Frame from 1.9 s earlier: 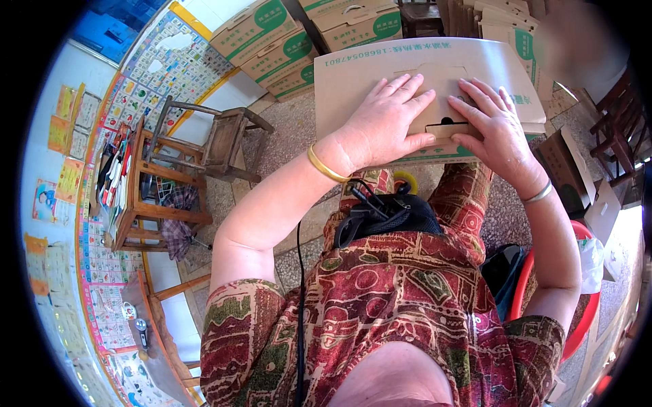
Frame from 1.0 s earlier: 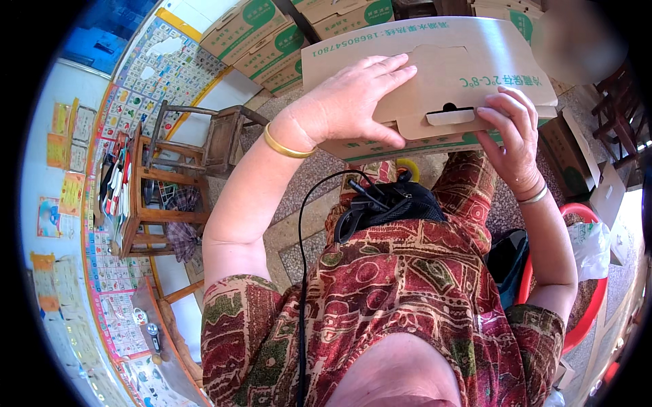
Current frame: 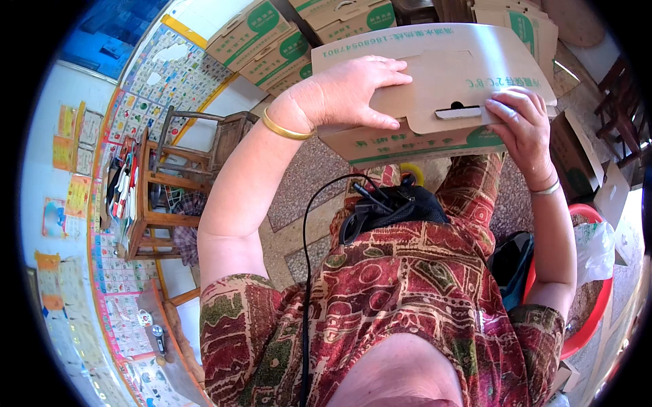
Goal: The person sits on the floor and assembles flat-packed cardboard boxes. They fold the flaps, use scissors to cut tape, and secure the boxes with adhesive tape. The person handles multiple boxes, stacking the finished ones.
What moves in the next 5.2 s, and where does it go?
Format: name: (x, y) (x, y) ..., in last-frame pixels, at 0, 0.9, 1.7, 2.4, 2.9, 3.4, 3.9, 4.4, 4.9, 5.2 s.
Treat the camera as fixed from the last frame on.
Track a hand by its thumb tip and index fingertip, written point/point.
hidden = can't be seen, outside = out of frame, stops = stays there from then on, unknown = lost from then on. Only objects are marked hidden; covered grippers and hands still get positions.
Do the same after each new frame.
cardboard box with green print and white handle: (432, 92) (435, 92) (432, 95) (420, 97) (429, 101) (428, 105) (432, 109) (435, 104) stops
small cardboard cutout piece: hidden hidden hidden hidden hidden hidden hidden hidden (441, 62) (439, 43)
left hand: (390, 122)/(409, 77) (393, 108)/(420, 88) (423, 130)/(433, 104) (420, 49)/(404, 37) (421, 62)/(403, 48) (434, 140)/(432, 98) (419, 80)/(424, 60) (422, 76)/(427, 46) (435, 78)/(434, 46) (438, 59)/(428, 43)
right hand: (492, 123)/(493, 103) (535, 97)/(550, 84) (533, 108)/(538, 96) (507, 103)/(508, 76) (450, 68)/(448, 56) (465, 86)/(463, 73) (464, 105)/(459, 86) (458, 95)/(452, 79) (456, 103)/(449, 76) (454, 91)/(449, 71)

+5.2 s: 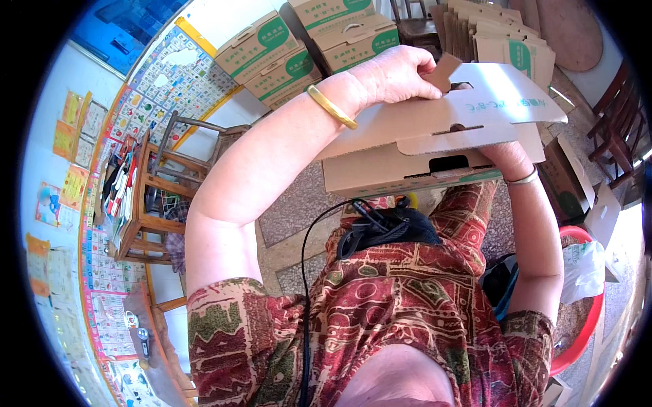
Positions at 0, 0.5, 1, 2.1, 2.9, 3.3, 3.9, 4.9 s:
left hand: (439, 89)/(431, 73) (370, 67)/(350, 33) (418, 95)/(429, 85) (439, 105)/(427, 100) (442, 112)/(428, 103) (442, 102)/(443, 76) (442, 130)/(451, 89) (424, 133)/(431, 129)
right hand: (452, 120)/(448, 100) (454, 117)/(450, 100) (464, 110)/(463, 103) (496, 162)/(497, 152) (453, 164)/(445, 142) (454, 140)/(454, 125) (466, 147)/(462, 133) (452, 144)/(455, 136)

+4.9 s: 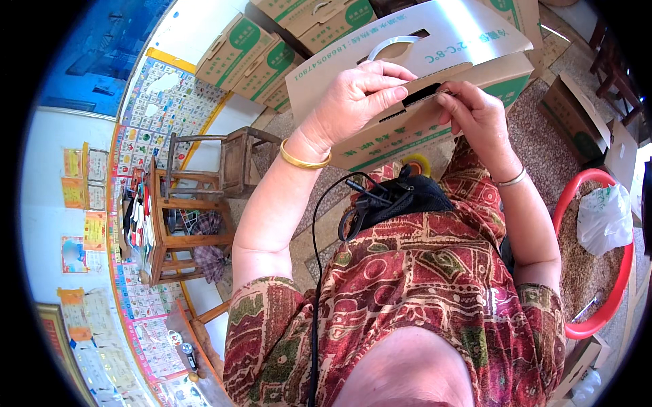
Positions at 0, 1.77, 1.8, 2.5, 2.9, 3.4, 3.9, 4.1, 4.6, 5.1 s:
left hand: (402, 96)/(411, 90) (403, 118)/(419, 103) (402, 118)/(418, 102) (403, 120)/(416, 103) (411, 123)/(418, 103) (424, 104)/(415, 84) (419, 93)/(412, 81) (424, 88)/(412, 80) (424, 83)/(417, 79) (420, 91)/(409, 82)
right hand: (439, 100)/(441, 92) (439, 92)/(433, 90) (438, 91)/(432, 88) (441, 87)/(429, 88) (445, 93)/(437, 87) (445, 95)/(439, 88) (441, 88)/(436, 81) (443, 91)/(442, 81) (450, 102)/(440, 91) (447, 103)/(434, 93)

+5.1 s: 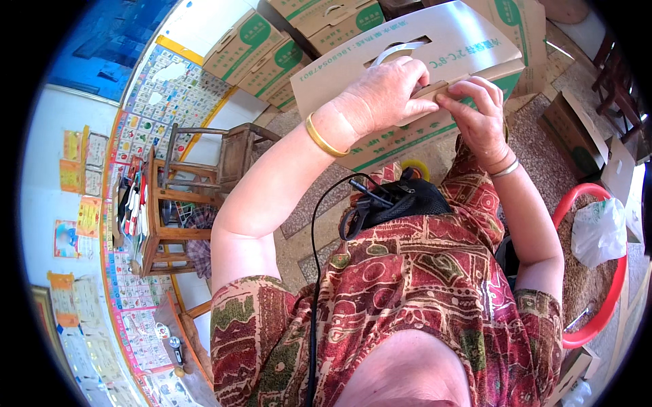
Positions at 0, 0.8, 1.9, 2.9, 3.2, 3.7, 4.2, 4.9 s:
cardboard box with green print and white handle: (405, 85) (407, 88) (407, 85) (408, 86) (408, 86) (408, 85) (407, 80) (406, 55)
left hand: (428, 95)/(418, 86) (426, 99)/(421, 87) (425, 119)/(409, 71) (426, 106)/(409, 74) (423, 110)/(407, 77) (421, 108)/(411, 74) (427, 114)/(423, 89) (403, 106)/(416, 86)
right hand: (454, 110)/(442, 99) (455, 114)/(445, 100) (443, 98)/(445, 91) (462, 117)/(452, 106) (445, 94)/(424, 46) (452, 97)/(421, 51) (414, 58)/(400, 46) (420, 28)/(416, 19)

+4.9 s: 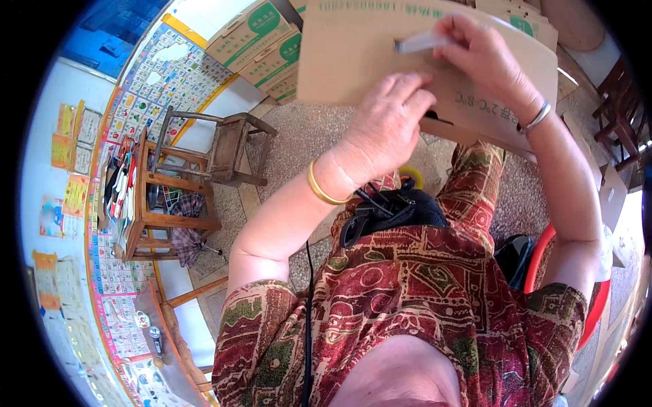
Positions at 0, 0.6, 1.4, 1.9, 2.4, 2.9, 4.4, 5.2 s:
cardboard box with green print and white handle: (428, 69) (423, 89) (426, 92) (425, 92) (428, 90) (427, 88) (427, 88) (422, 90)
left hand: (417, 118)/(434, 102) (428, 113)/(422, 82) (448, 113)/(432, 80) (429, 111)/(442, 86) (423, 104)/(423, 78) (401, 90)/(409, 78) (453, 49)/(425, 53) (378, 17)/(379, 25)
right hand: (445, 44)/(442, 35) (428, 41)/(432, 39) (420, 49)/(435, 45) (419, 42)/(433, 49) (420, 43)/(432, 47) (417, 44)/(430, 49) (489, 70)/(494, 51) (494, 68)/(496, 54)

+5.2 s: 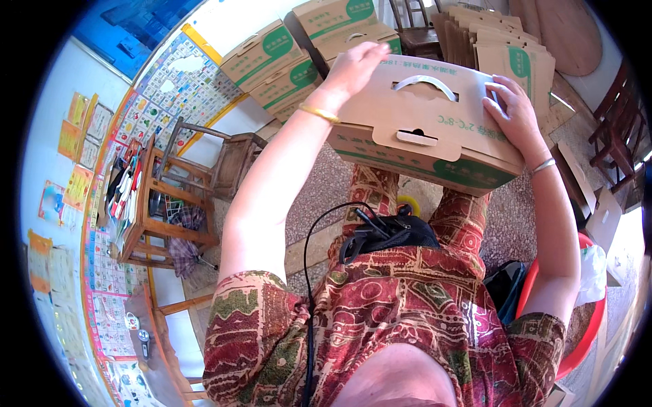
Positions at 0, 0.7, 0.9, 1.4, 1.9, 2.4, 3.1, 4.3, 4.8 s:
cardboard box with green print and white handle: (423, 120) (425, 118) (424, 118) (440, 99) (474, 100) (483, 80) (403, 25) (394, 18) (376, 13)
left hand: (386, 51)/(387, 58) (328, 121)/(340, 106) (341, 131)/(346, 116) (356, 111)/(352, 95) (402, 111)/(385, 83) (423, 99)/(399, 67) (366, 72)/(344, 59) (351, 49)/(328, 46) (353, 49)/(330, 43)
right hand: (489, 99)/(492, 85) (530, 132)/(519, 131) (530, 134)/(517, 132) (548, 135)/(536, 130) (574, 157)/(560, 148) (590, 125)/(577, 122) (509, 12)/(504, 14) outside (387, 25)/(406, 17)

